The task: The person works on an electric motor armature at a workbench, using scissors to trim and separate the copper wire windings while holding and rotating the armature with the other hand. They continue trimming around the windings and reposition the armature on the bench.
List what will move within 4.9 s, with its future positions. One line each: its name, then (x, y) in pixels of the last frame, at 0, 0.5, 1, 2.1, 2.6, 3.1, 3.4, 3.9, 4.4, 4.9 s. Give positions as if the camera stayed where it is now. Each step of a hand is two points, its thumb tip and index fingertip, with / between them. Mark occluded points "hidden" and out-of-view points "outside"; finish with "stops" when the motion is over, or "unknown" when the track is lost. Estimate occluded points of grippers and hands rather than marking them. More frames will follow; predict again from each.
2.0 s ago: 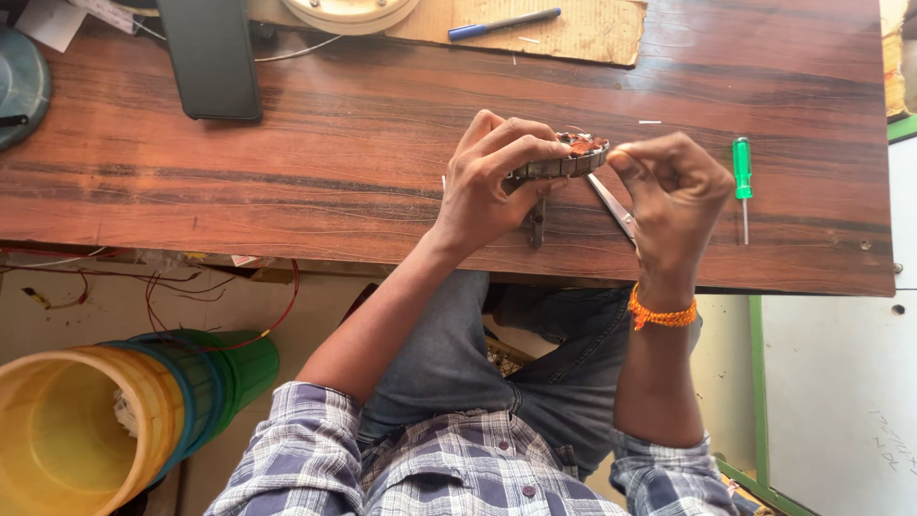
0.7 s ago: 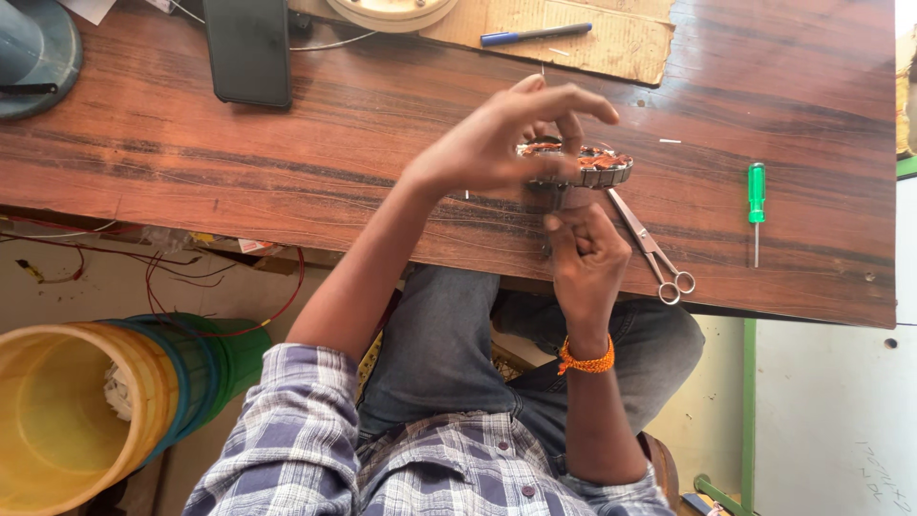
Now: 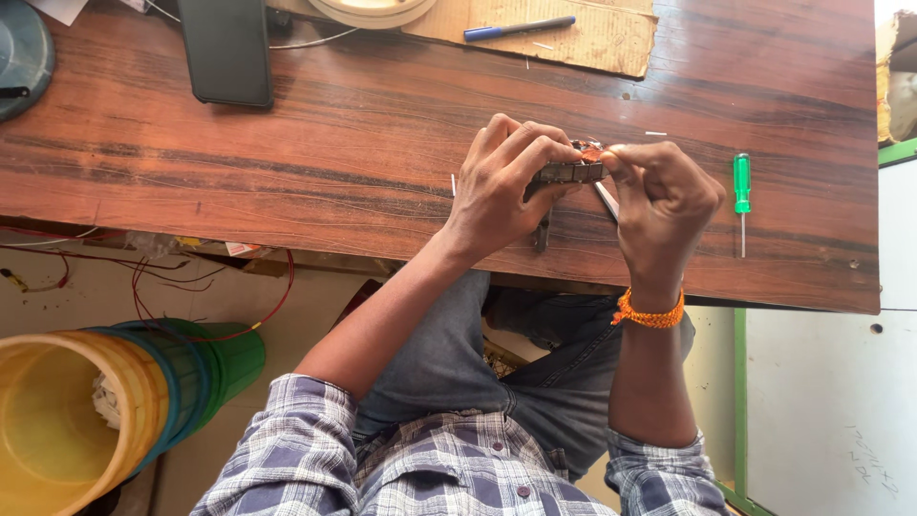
left hand: (568, 186)/(573, 155) (568, 150)/(554, 39) (555, 156)/(583, 57) (578, 190)/(575, 158) (580, 143)/(550, 41) (562, 162)/(589, 41) (559, 158)/(585, 49) (555, 158)/(573, 51) (565, 161)/(589, 74) (572, 193)/(570, 160)
right hand: (606, 151)/(616, 156) (580, 120)/(582, 120) (551, 194)/(562, 195) (604, 157)/(616, 160) (590, 125)/(594, 120) (560, 189)/(572, 189) (577, 191)/(586, 192) (567, 186)/(578, 195) (547, 204)/(552, 211) (620, 179)/(629, 189)

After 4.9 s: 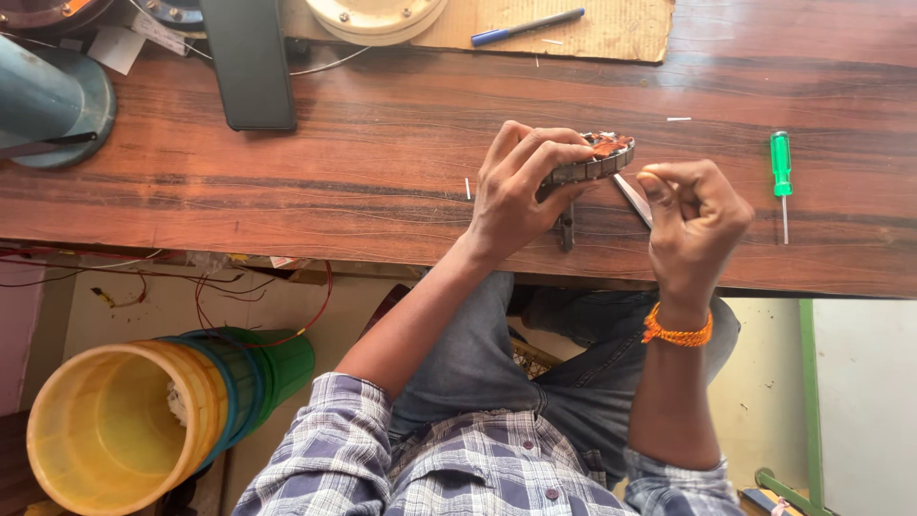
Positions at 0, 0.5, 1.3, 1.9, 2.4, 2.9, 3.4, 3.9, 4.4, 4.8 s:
motor armature with copper windings: (587, 161) (573, 162) (577, 160) (588, 162) (575, 165) (557, 169) (580, 156) (598, 162) (570, 165) (567, 168)
left hand: (591, 184)/(584, 151) (598, 189)/(586, 120) (567, 153)/(582, 45) (590, 183)/(587, 151) (599, 189)/(582, 115) (570, 168)/(587, 59) (589, 189)/(596, 119) (607, 187)/(597, 149) (595, 185)/(576, 102) (593, 155)/(584, 17)
right hand: (642, 166)/(653, 176) (601, 112)/(609, 114) (566, 194)/(575, 205) (638, 163)/(647, 165) (605, 125)/(611, 120) (571, 162)/(584, 161) (581, 209)/(588, 217) (647, 159)/(664, 169) (606, 123)/(606, 127) (597, 124)/(596, 127)

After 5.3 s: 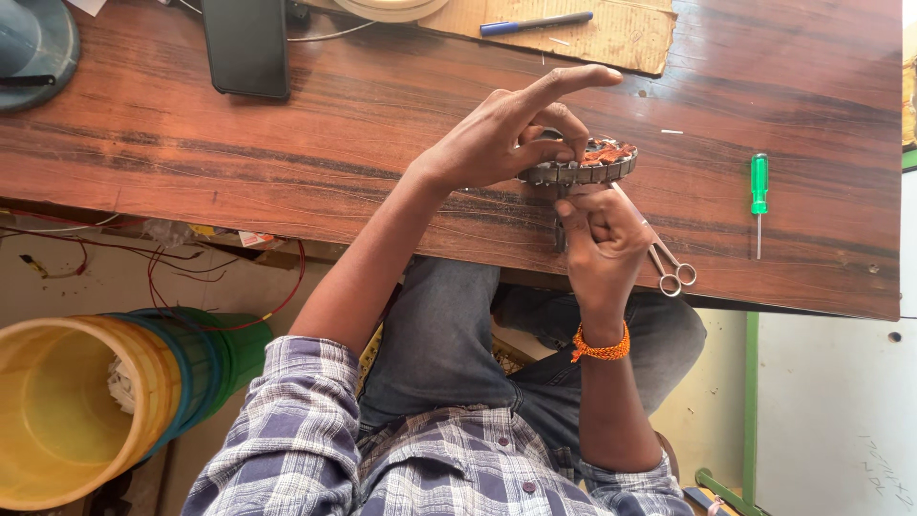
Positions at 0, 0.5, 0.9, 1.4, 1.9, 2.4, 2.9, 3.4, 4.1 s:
motor armature with copper windings: (579, 165) (597, 167) (586, 168) (573, 169) (558, 169) (577, 167) (579, 163) (592, 170) (587, 175)
left hand: (573, 154)/(606, 67) (600, 192)/(605, 154) (583, 188)/(586, 159) (592, 203)/(588, 139) (586, 161)/(595, 34) (566, 164)/(609, 59) (593, 192)/(605, 111) (594, 194)/(592, 159) (605, 156)/(565, 40)
right hand: (561, 200)/(570, 209) (626, 195)/(636, 210) (633, 162)/(645, 171) (601, 126)/(608, 129) (583, 131)/(590, 128) (552, 207)/(562, 218) (583, 213)/(586, 214) (637, 177)/(647, 184) (599, 114)/(620, 128)

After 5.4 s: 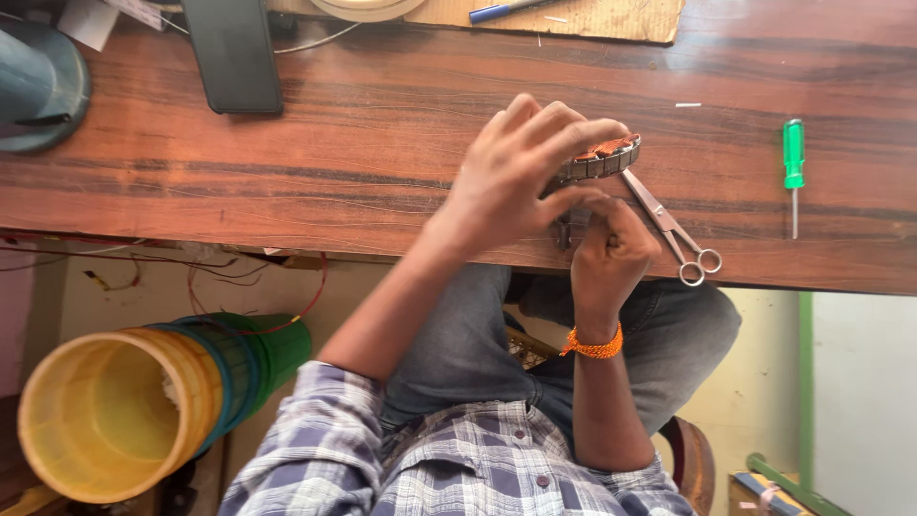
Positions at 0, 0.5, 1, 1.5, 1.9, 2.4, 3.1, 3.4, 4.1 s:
motor armature with copper windings: (595, 159) (583, 156) (582, 156) (573, 162) (572, 166) (561, 170) (546, 166) (565, 158) (579, 164)
left hand: (590, 190)/(618, 123) (576, 178)/(579, 147) (578, 179)/(577, 146) (555, 182)/(558, 152) (559, 188)/(559, 154) (564, 193)/(567, 156) (553, 155)/(552, 4) (548, 155)/(559, 36) (574, 185)/(574, 156)
right hand: (606, 205)/(589, 194) (628, 213)/(631, 214) (672, 208)/(703, 184) (565, 214)/(556, 194) (593, 211)/(594, 203) (586, 139)/(597, 139) (568, 143)/(586, 139) (544, 190)/(555, 194) (633, 170)/(641, 170)

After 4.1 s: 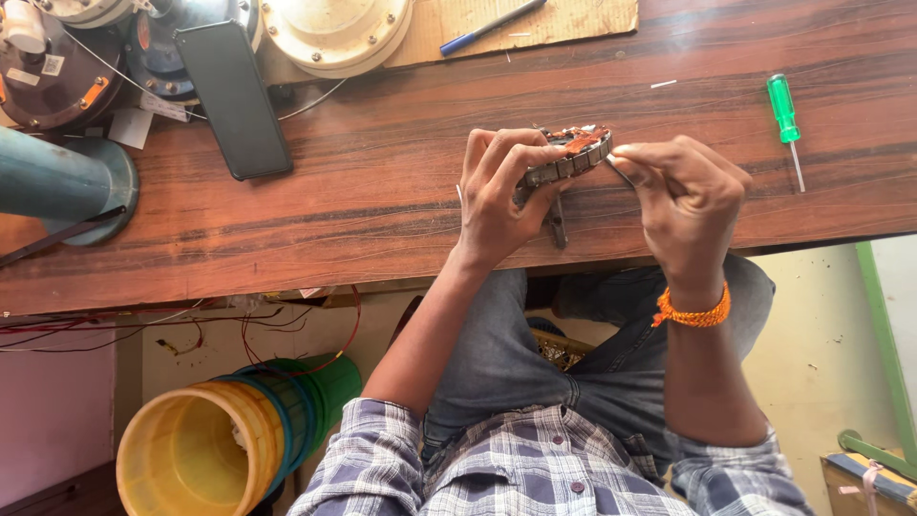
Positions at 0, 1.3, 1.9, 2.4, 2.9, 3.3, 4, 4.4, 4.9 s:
left hand: (567, 179)/(557, 151) (547, 154)/(516, 47) (585, 176)/(572, 141) (580, 180)/(561, 147) (560, 135)/(520, 32) (548, 153)/(521, 47) (582, 182)/(580, 126) (572, 182)/(565, 148) (551, 144)/(515, 56)
right hand: (619, 153)/(626, 151) (543, 182)/(559, 182) (624, 168)/(634, 172) (588, 123)/(590, 126) (570, 99)/(576, 93) (560, 183)/(569, 180) (611, 179)/(620, 185) (609, 139)/(618, 141) (569, 108)/(567, 107)

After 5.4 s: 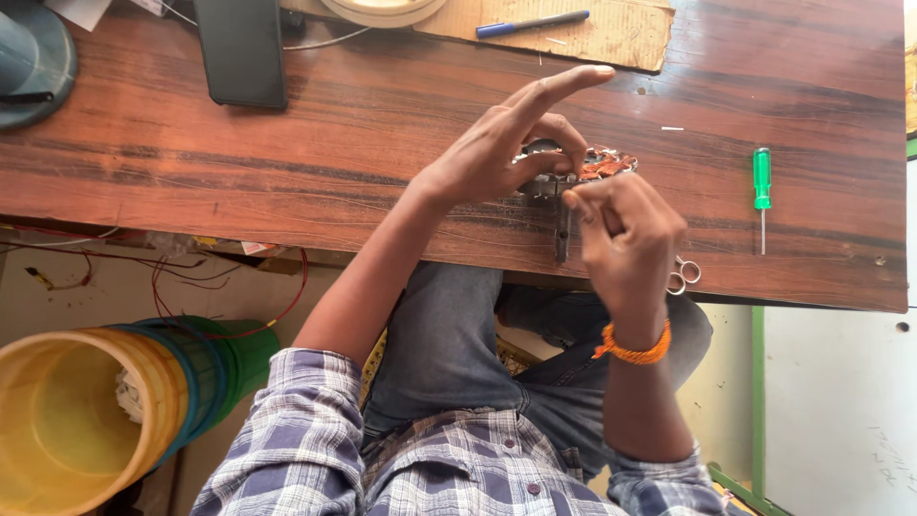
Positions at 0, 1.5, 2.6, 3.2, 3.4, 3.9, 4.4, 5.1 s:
motor armature with copper windings: (573, 171) (582, 174) (600, 174) (575, 175) (577, 182) (580, 176) (596, 178) (572, 182)
left hand: (575, 166)/(596, 65) (608, 168)/(537, 51) (602, 201)/(608, 165) (599, 197)/(578, 96) (598, 163)/(574, 44) (575, 171)/(596, 63) (600, 205)/(594, 172) (587, 211)/(589, 147)
right hand: (571, 193)/(582, 196) (599, 121)/(610, 127) (642, 187)/(649, 188) (605, 137)/(613, 130) (602, 127)/(615, 123) (572, 208)/(586, 220) (649, 209)/(651, 214) (595, 134)/(603, 136)

